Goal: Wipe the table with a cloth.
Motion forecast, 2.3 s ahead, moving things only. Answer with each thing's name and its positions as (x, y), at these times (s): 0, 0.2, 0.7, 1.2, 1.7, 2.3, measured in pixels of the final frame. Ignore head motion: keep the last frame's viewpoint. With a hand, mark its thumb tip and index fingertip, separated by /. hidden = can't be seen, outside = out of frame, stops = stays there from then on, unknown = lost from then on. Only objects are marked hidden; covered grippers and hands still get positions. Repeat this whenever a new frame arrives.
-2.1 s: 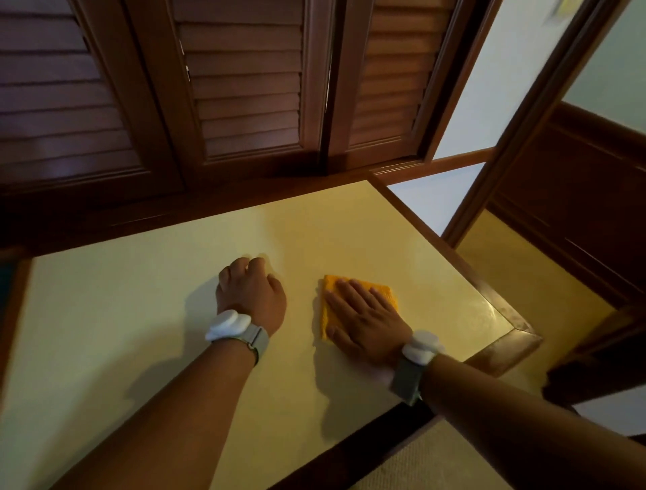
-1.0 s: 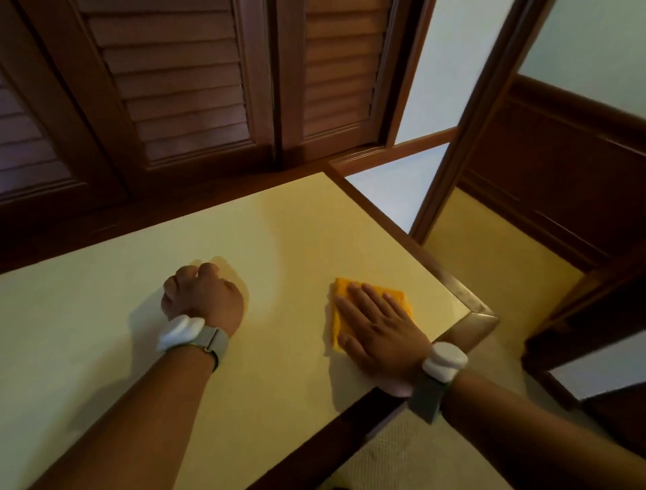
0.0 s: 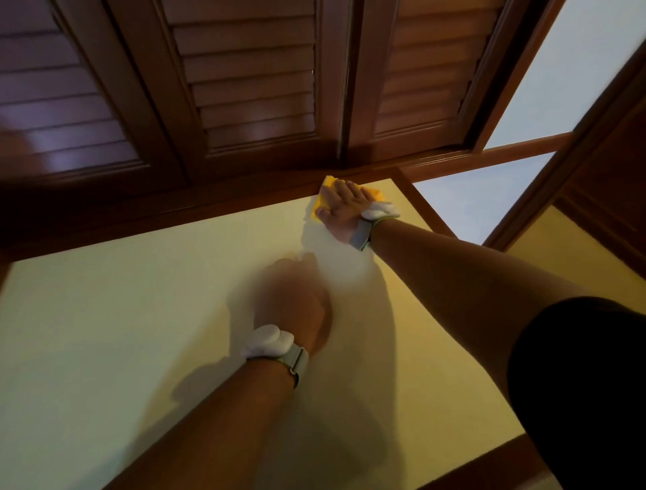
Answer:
orange cleaning cloth: (345, 198) (366, 220) (521, 378) (501, 316) (399, 189) (470, 273)
left hand: (312, 285)/(306, 280) (314, 289)/(306, 280) (339, 293)/(334, 274) (361, 297)/(355, 284) (362, 291)/(356, 281) (359, 293)/(351, 283)
right hand: (321, 211)/(326, 190) (338, 235)/(345, 210) (475, 383)/(481, 330) (465, 322)/(468, 281) (378, 202)/(385, 186) (445, 284)/(441, 251)

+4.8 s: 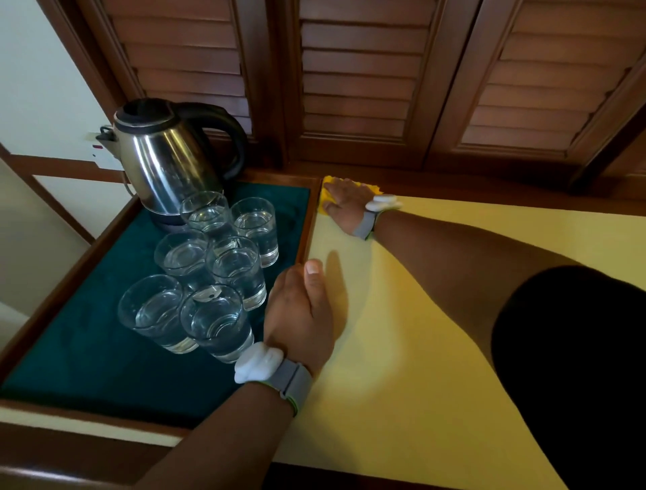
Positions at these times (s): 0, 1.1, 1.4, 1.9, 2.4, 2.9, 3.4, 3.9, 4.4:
orange cleaning cloth: (348, 193) (405, 258) (414, 197) (451, 293) (492, 413) (463, 211) (519, 306) (590, 386) (518, 213)
left hand: (309, 264)/(317, 274) (364, 252)/(360, 274) (378, 264)/(363, 263) (378, 264)/(364, 266) (378, 275)/(360, 273) (412, 269)/(402, 257) (410, 269)/(404, 262) (469, 277)/(467, 263) (477, 273)/(464, 265)
right hand: (325, 204)/(328, 184) (383, 275)/(378, 245) (391, 208)/(392, 188) (429, 314)/(419, 277) (463, 451)/(449, 375) (445, 219)/(439, 202) (495, 327)/(482, 290) (572, 406)/(539, 360) (495, 221)/(489, 202)

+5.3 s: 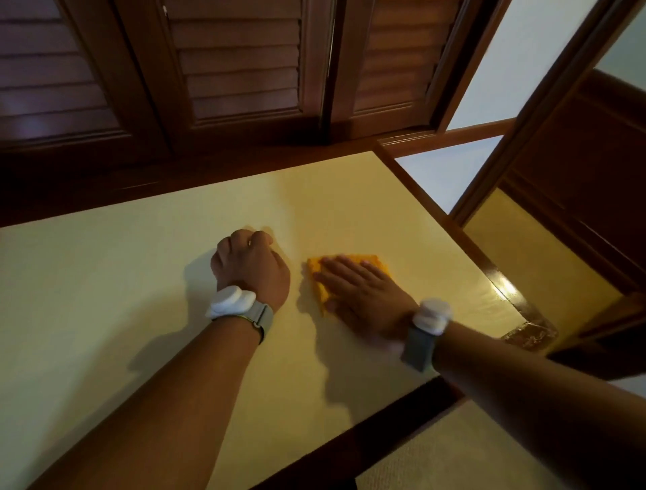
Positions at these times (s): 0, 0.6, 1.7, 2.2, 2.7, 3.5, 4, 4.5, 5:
orange cleaning cloth: (348, 282) (306, 185) (376, 214) (358, 154) (440, 223) (374, 350) (347, 349) (321, 375) (176, 428)
left hand: (267, 255)/(268, 246) (269, 250)/(264, 249) (326, 245)/(315, 246) (324, 242)/(314, 242) (319, 248)/(309, 245) (263, 292)/(275, 284) (316, 382)/(322, 358) (273, 321)/(271, 334) (81, 295)/(88, 317)
right hand: (326, 300)/(316, 269) (283, 200)/(284, 176) (353, 221)/(349, 199) (340, 157)/(342, 151) (415, 224)/(430, 204) (331, 371)/(356, 307) (355, 408)/(351, 372) (353, 306)/(346, 290) (142, 483)/(132, 416)

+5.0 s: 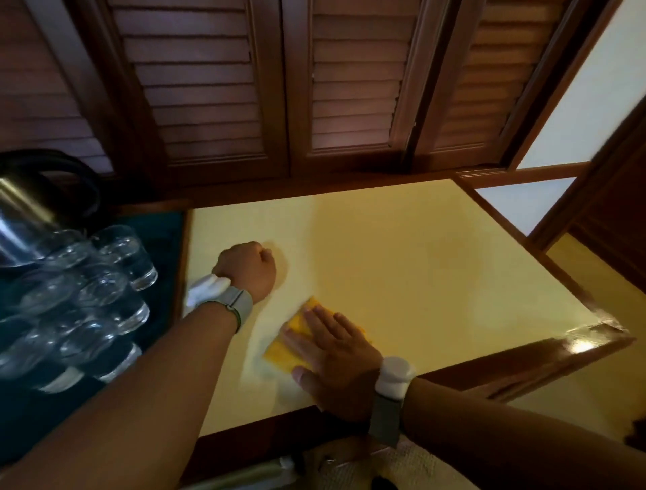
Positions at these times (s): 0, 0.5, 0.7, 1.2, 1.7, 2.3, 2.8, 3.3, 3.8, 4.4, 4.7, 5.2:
orange cleaning cloth: (315, 340) (213, 347) (218, 274) (221, 253) (254, 254) (310, 308) (322, 237) (334, 231) (428, 320) (373, 198) (455, 263) (466, 242)
left hand: (262, 246)/(258, 264) (180, 251)/(186, 257) (171, 249)/(183, 263) (171, 250)/(180, 258) (218, 234)/(222, 242) (241, 244)/(243, 255) (285, 230)/(287, 243) (289, 235)/(286, 245) (348, 243)/(349, 240) (354, 244)/(346, 243) (394, 238)/(388, 233) (428, 233)/(427, 230)
right hand: (295, 369)/(287, 328) (198, 363)/(186, 338) (204, 294)/(190, 272) (211, 260)/(199, 244) (261, 268)/(250, 261) (307, 331)/(286, 312) (317, 249)/(305, 233) (327, 239)/(318, 223) (416, 336)/(399, 303) (365, 202)/(360, 189) (449, 270)/(436, 250) (457, 247)/(448, 227)

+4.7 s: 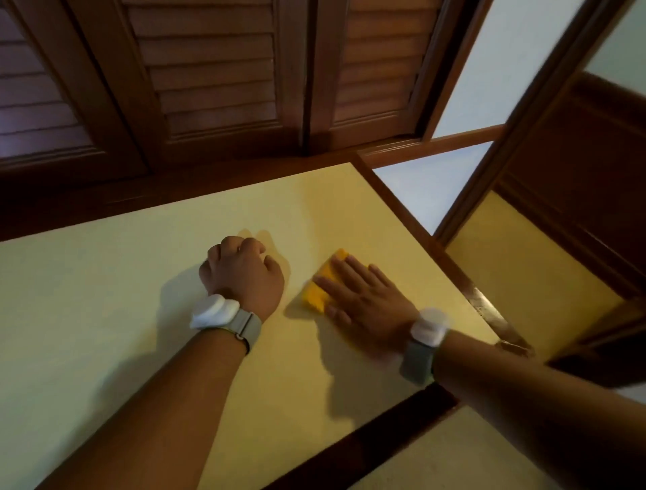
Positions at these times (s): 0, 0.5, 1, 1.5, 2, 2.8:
orange cleaning cloth: (340, 290) (358, 254) (332, 173) (464, 301) (355, 382) (175, 379)
left hand: (264, 262)/(261, 253) (309, 249)/(314, 241) (309, 249)/(310, 244) (305, 251)/(313, 245) (206, 313)/(222, 303) outside/(30, 397)
right hand: (330, 304)/(318, 272) (346, 263)/(337, 236) (321, 176)/(323, 162) (447, 304)/(452, 273) (320, 396)/(330, 337) (106, 416)/(187, 347)

